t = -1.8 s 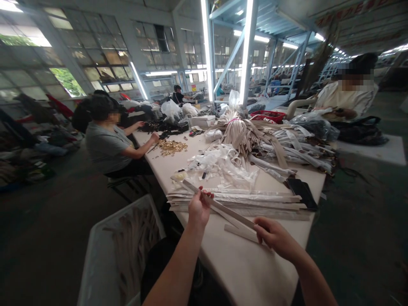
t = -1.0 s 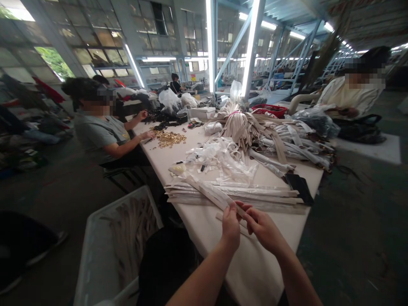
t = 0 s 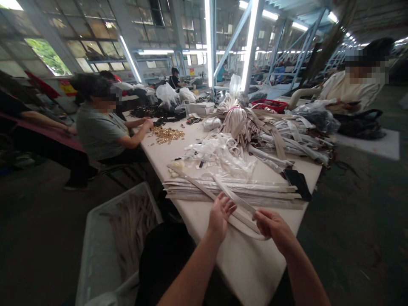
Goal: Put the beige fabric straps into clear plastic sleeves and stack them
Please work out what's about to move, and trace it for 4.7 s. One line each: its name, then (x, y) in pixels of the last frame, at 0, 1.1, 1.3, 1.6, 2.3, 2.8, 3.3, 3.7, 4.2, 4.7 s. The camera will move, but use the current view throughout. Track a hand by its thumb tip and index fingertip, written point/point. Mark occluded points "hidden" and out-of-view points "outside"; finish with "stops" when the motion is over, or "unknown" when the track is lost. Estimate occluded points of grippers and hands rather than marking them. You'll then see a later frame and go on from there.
beige fabric strap: (252, 212) (256, 207) (256, 207) (256, 208) (261, 210) (254, 207) (237, 199) (234, 198) (230, 198) (229, 197)
clear plastic sleeve: (229, 193) (217, 199) (216, 199) (218, 199) (217, 198) (211, 201) (208, 197) (207, 197) (210, 198) (210, 196)
left hand: (228, 200)/(228, 195) (191, 190)/(189, 187) (188, 190)/(186, 189) (187, 188)/(187, 187) (173, 183)/(168, 182) (242, 205)/(243, 206) (238, 198)/(239, 199) (236, 199)/(238, 200) (243, 200)/(246, 199) (227, 193)/(232, 191)
right hand: (255, 212)/(253, 221) (280, 215)/(286, 222) (279, 214)/(286, 223) (278, 215)/(285, 222) (270, 215)/(273, 219) (264, 206)/(262, 213) (269, 201)/(260, 194) (266, 201)/(260, 194) (255, 199)/(251, 201) (267, 188)/(265, 191)

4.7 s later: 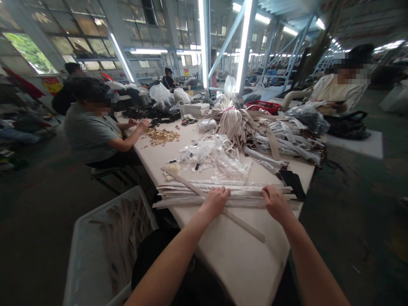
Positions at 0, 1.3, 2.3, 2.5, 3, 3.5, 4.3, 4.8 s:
beige fabric strap: (205, 197) (254, 209) (271, 215) (257, 219) (251, 219) (252, 223) (243, 216) (233, 212)
clear plastic sleeve: hidden hidden hidden hidden (217, 164) (150, 148) (198, 187) (217, 182)
left hand: (225, 198)/(229, 196) (226, 202)/(225, 191) (259, 245)/(259, 232) (235, 195)/(235, 197) (219, 175)/(217, 173) (149, 147)/(142, 148) (225, 181)/(222, 180) (205, 185)/(205, 190)
right hand: (264, 192)/(263, 195) (256, 140)/(257, 138) (240, 169)/(238, 169) (243, 168)/(241, 167) (242, 169)/(240, 168) (238, 171)/(236, 170) (223, 179)/(225, 179) (242, 167)/(242, 169)

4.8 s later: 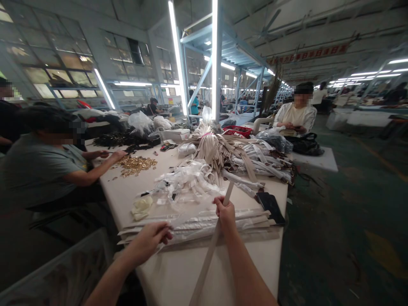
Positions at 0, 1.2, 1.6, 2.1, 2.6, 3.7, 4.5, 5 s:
beige fabric strap: (208, 259) (215, 297) outside outside outside outside outside outside
clear plastic sleeve: (188, 221) (190, 221) (163, 237) (163, 237) (157, 241) (162, 233) (162, 238) (162, 250)
right hand: (216, 198)/(217, 200) (223, 225)/(225, 227) (216, 250)/(218, 252) (212, 254)/(213, 265) (214, 252)/(209, 265) (201, 269)/(204, 285) (213, 284)/(217, 295) (220, 287)/outside

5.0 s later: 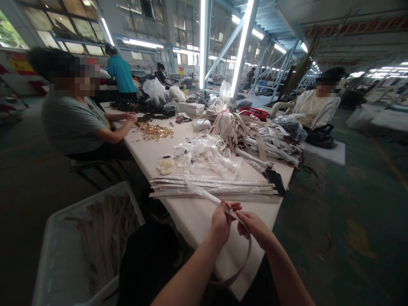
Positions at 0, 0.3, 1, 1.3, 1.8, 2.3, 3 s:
beige fabric strap: (249, 247) (256, 244) (243, 221) (243, 222) (241, 221) (240, 215) (230, 208)
clear plastic sleeve: (194, 188) (195, 184) (193, 184) (200, 185) (201, 186) (208, 189) (215, 194)
left hand: (223, 199)/(229, 207) (224, 199)/(230, 208) (226, 197)/(230, 205) (231, 202)/(237, 210) (233, 204)/(240, 213) (237, 206)/(244, 213) (245, 217)/(252, 224)
right hand: (237, 213)/(236, 226) (235, 215)/(237, 224) (242, 219)/(241, 228) (246, 223)/(244, 233) (252, 233)/(249, 240) (258, 231)/(256, 244) (253, 233)/(253, 247)

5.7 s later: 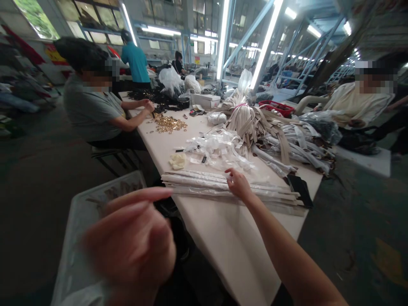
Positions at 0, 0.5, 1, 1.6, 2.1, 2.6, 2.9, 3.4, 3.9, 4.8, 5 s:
clear plastic sleeve: (228, 174) (241, 184) (247, 181) (254, 182) (244, 174) (225, 180) (220, 170) (229, 162) (240, 164) (241, 172) (241, 173)
beige fabric strap: hidden hidden hidden hidden hidden hidden hidden (248, 145) (250, 141) (249, 177) (249, 180)
left hand: (164, 216)/(159, 204) (224, 189)/(222, 187) (222, 186)/(222, 186) (227, 190)/(225, 187) (204, 193)/(202, 194) (176, 217)/(173, 218) (190, 222)/(187, 226) (218, 185)/(215, 185) (222, 186)/(220, 191) (228, 192)/(225, 193) (228, 191)/(228, 192)
right hand: (228, 178)/(225, 172) (224, 192)/(219, 189) (223, 189)/(223, 197) (230, 189)/(230, 195) (257, 173)/(247, 174) (252, 164)/(251, 170) (239, 134)/(237, 137) (244, 156)/(247, 156) (248, 146)/(251, 147) (235, 201)/(233, 205) (227, 195)/(228, 196)

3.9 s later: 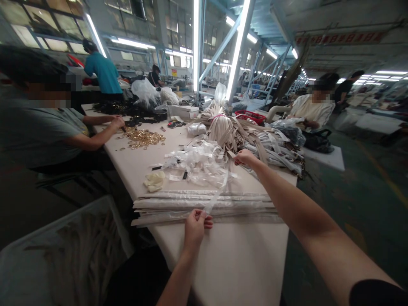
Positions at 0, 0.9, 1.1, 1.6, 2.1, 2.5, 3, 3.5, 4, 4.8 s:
clear plastic sleeve: (224, 181) (225, 192) (225, 192) (229, 190) (224, 197) (215, 215) (211, 211) (205, 189) (206, 182) (206, 188)
beige fabric strap: (231, 155) (234, 197) (234, 199) (235, 200) (232, 200) (230, 199) (232, 198) (232, 200) (231, 193) (230, 196)
left hand: (207, 210)/(205, 215) (213, 218)/(211, 218) (213, 217)/(214, 216) (214, 212)/(218, 212) (220, 218)/(225, 213) (208, 200)/(212, 200) (187, 179)/(192, 178) (169, 157)/(176, 157) (180, 149)/(177, 148) (233, 218)/(230, 219)
right hand: (230, 160)/(233, 161) (221, 230)/(220, 234) (213, 222)/(214, 221) (215, 224)/(214, 228) (220, 222)/(218, 225) (222, 225)/(220, 225) (226, 225)/(224, 233) (248, 218)/(243, 227) (246, 216)/(241, 221) (232, 224)/(228, 225)

